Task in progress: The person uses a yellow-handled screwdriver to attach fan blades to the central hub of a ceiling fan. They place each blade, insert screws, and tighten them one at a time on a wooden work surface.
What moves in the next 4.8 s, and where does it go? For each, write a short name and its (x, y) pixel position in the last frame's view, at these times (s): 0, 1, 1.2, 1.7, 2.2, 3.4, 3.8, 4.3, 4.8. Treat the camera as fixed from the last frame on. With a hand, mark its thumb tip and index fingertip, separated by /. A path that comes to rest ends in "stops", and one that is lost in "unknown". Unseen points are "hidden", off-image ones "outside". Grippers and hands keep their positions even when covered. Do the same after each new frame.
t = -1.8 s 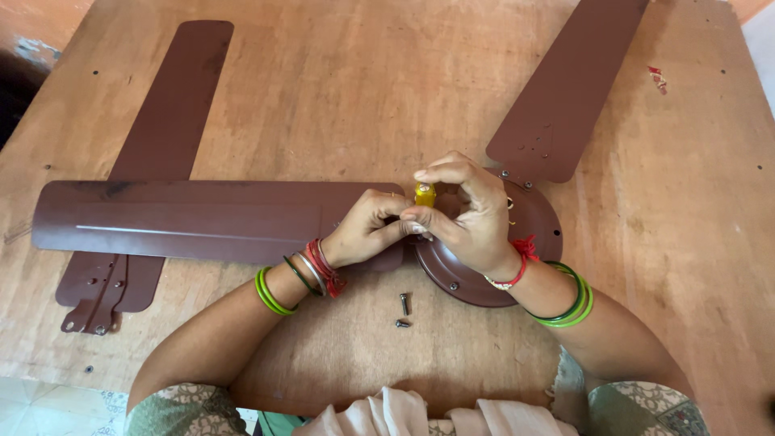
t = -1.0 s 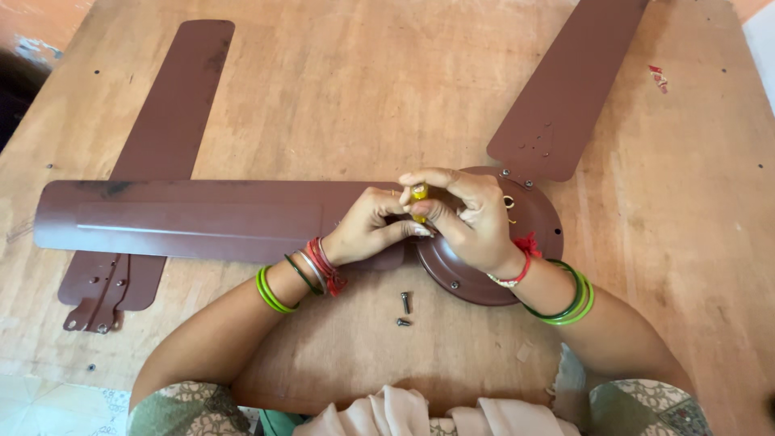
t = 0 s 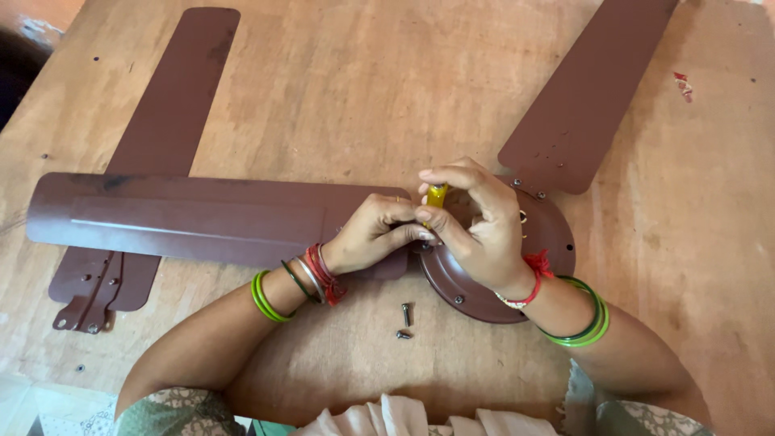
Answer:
right hand: (422, 208)/(426, 179) (422, 204)/(428, 171) (423, 202)/(430, 171) (424, 204)/(426, 174) (426, 193)/(421, 159) (425, 202)/(420, 170) (424, 218)/(420, 176) (457, 200)/(469, 234) (426, 183)/(415, 192)

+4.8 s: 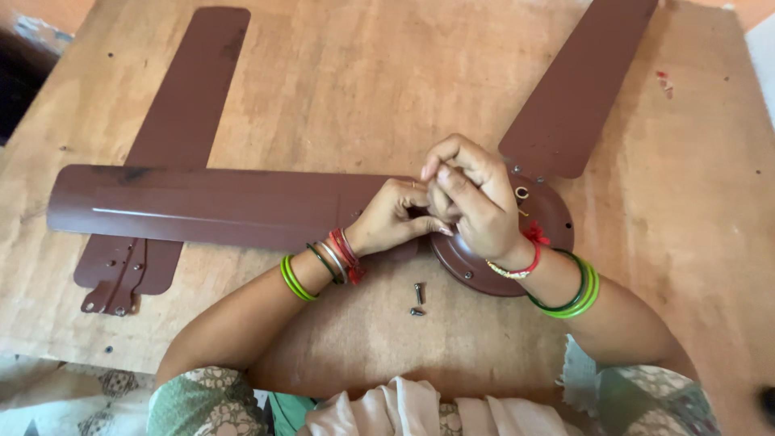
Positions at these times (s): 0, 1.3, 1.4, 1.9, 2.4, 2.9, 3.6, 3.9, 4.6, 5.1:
left hand: (444, 226)/(444, 222) (440, 222)/(450, 217) (441, 222)/(451, 216) (436, 216)/(446, 218) (438, 216)/(446, 217) (436, 220)/(443, 220) (436, 209)/(442, 212) (436, 208)/(441, 214) (442, 217)/(453, 217) (440, 212)/(455, 210)
right hand: (444, 165)/(433, 175) (450, 161)/(442, 199) (452, 162)/(441, 199) (439, 171)/(420, 177) (451, 152)/(444, 190) (440, 188)/(445, 219) (446, 187)/(438, 198) (442, 166)/(427, 176) (452, 187)/(449, 188) (458, 164)/(454, 168)

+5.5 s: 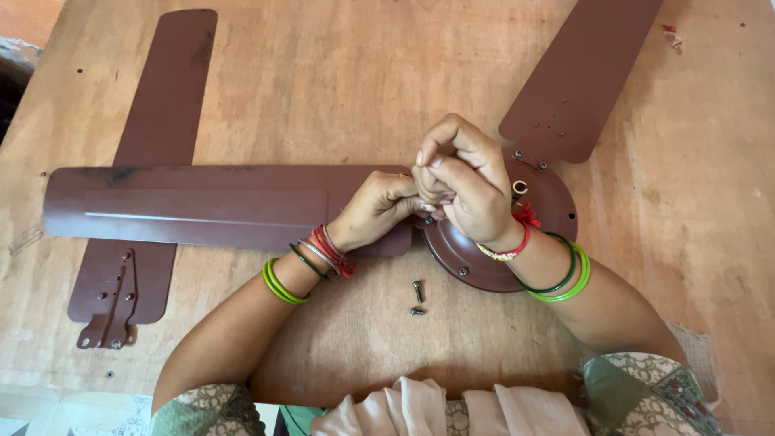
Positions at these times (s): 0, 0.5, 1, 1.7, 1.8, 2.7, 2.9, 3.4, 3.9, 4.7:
yellow-handled screwdriver: hidden hidden (431, 196) (425, 170) (425, 171) (426, 191) (421, 198) (429, 194) (427, 197) (446, 184)
small metal screw: hidden hidden hidden hidden hidden hidden hidden hidden (432, 215) (419, 261)
left hand: (427, 203)/(440, 202) (426, 204)/(439, 202) (422, 207)/(429, 208) (416, 199)/(430, 202) (418, 199)/(429, 204) (417, 214)/(426, 208) (418, 211)/(427, 201) (417, 213)/(427, 206) (424, 223)/(430, 211) (419, 279)/(419, 255)
right hand: (434, 155)/(429, 161) (436, 159)/(430, 162) (415, 166)/(408, 166) (412, 184)/(405, 155) (412, 185)/(406, 155) (436, 194)/(398, 168) (421, 222)/(387, 191) (431, 184)/(409, 165) (444, 190)/(402, 174) (448, 173)/(433, 152)

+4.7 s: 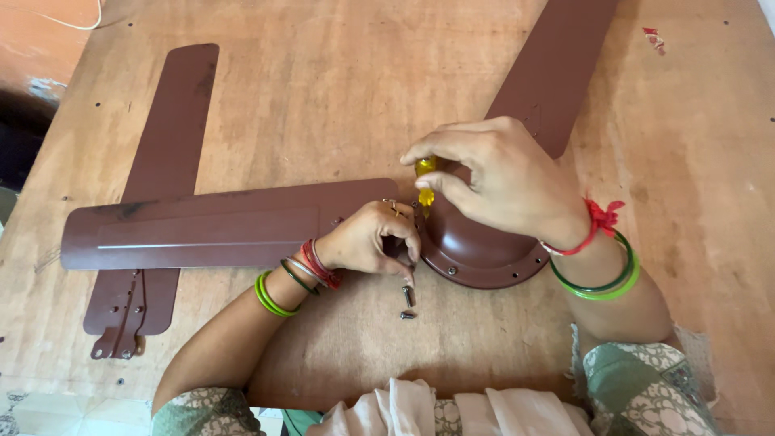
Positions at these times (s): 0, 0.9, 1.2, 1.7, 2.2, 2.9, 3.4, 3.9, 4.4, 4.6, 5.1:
yellow-handled screwdriver: (425, 188) (415, 163) (415, 165) (413, 166) (413, 173) (412, 168) (411, 176) stops
left hand: (412, 282)/(411, 258) (397, 212)/(406, 195) (398, 215)/(408, 196) (399, 215)/(408, 196) (397, 215)/(407, 194) (408, 204)/(414, 180) (405, 200)/(417, 191) stops
right hand: (427, 177)/(411, 158) (402, 151)/(411, 128) (398, 156)/(417, 136) (396, 157)/(415, 136) (420, 161)/(401, 150) (422, 153)/(391, 156) (407, 163)/(393, 138) (410, 161)/(388, 152) (403, 186)/(397, 166) (405, 153)/(390, 155) (403, 160)/(394, 153)

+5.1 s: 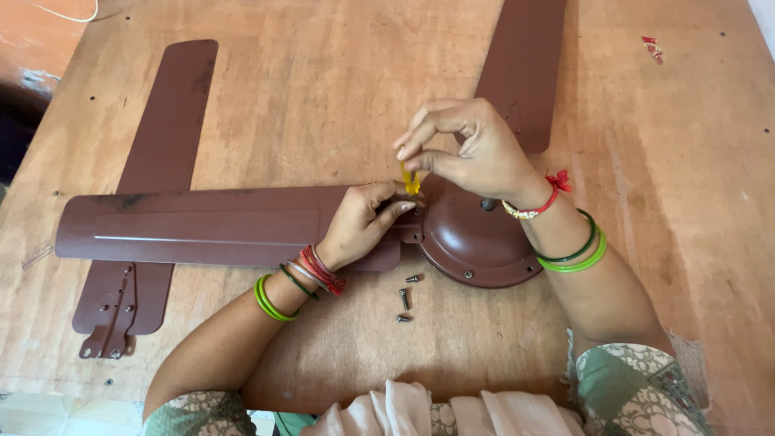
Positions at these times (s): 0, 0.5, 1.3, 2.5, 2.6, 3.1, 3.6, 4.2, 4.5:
right hand: (408, 162)/(400, 155) (407, 183)/(407, 167) (407, 161)/(400, 153) (413, 172)/(404, 160) (404, 175)/(408, 159) (409, 168)/(402, 156) stops

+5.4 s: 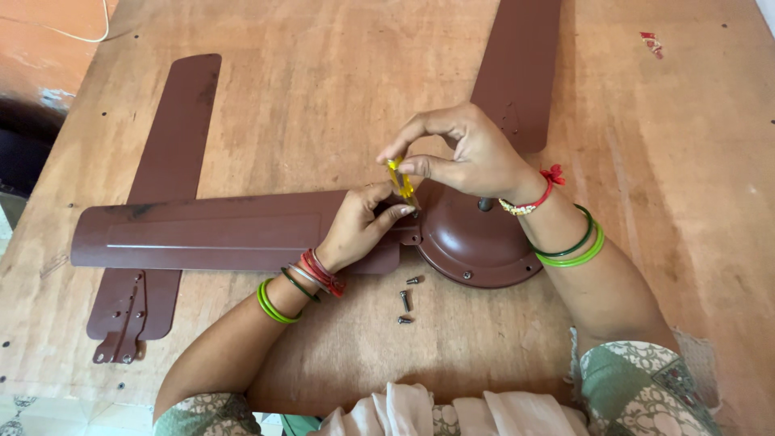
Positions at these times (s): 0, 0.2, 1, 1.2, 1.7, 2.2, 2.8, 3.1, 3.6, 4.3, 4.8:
yellow-handled screwdriver: (403, 184) (402, 189) (403, 183) (402, 191) (415, 171) (427, 164) (425, 169) (431, 172) (439, 176) hidden hidden
brown fan blade: (246, 231) (246, 231) (246, 231) (246, 231) (246, 231) (246, 231) (244, 237) (240, 218) (176, 222) (183, 233) (183, 233)
small metal screw: hidden hidden hidden hidden (415, 220) (416, 238) (417, 259) (418, 270) (418, 270) (418, 270) hidden
left hand: (405, 209)/(412, 200) (408, 209)/(415, 202) (411, 205)/(415, 200) (412, 208)/(413, 201) (410, 228)/(417, 211) (409, 259)/(418, 252) (401, 278)/(388, 196) (367, 283)/(390, 210) (151, 320)/(177, 279) (350, 291)/(360, 227) (458, 303)/(458, 230)
right hand: (403, 169)/(392, 158) (408, 196)/(403, 176) (398, 176)/(406, 164) (397, 183)/(400, 172) (411, 145)/(406, 130) (415, 131)/(409, 102) (414, 140)/(405, 115) (421, 138)/(411, 115) (439, 130)/(428, 110) (495, 212)/(534, 206) (503, 221)/(502, 193)

